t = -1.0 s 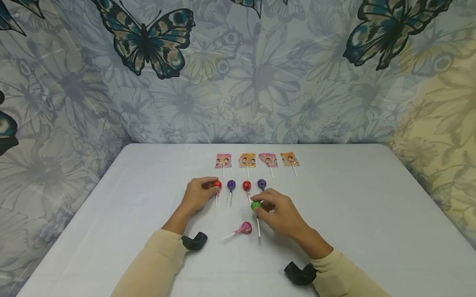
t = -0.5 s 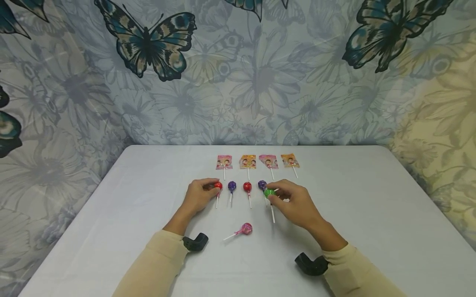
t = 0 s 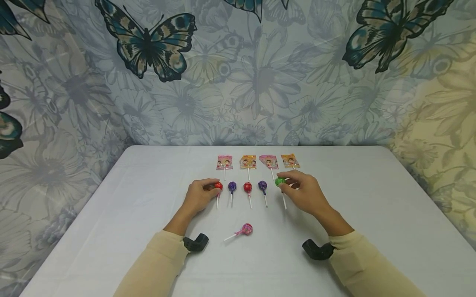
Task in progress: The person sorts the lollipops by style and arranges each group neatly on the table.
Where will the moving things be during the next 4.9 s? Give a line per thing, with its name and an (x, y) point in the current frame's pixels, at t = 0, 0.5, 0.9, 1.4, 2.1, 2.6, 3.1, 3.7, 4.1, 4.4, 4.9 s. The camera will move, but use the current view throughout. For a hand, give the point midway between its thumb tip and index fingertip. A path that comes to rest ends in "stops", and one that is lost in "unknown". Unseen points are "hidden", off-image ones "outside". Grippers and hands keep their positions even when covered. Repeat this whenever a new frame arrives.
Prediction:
right hand: (285, 181) (286, 179) (285, 179) (284, 183) (283, 184) (283, 184) (286, 181) (277, 193) (270, 201) (262, 211) (257, 222)

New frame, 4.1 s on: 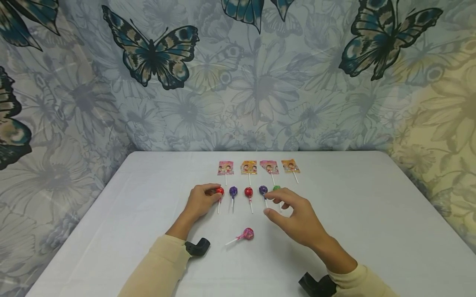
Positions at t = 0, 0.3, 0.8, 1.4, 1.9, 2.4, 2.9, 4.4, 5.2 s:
pink round lollipop: (247, 234) (247, 234) (247, 234) (247, 234) (248, 231) (252, 229) (259, 222) (293, 184) (290, 189)
right hand: (271, 204) (262, 214) (257, 225) (252, 236) (254, 233) (257, 228) (263, 218) (299, 180) (296, 185)

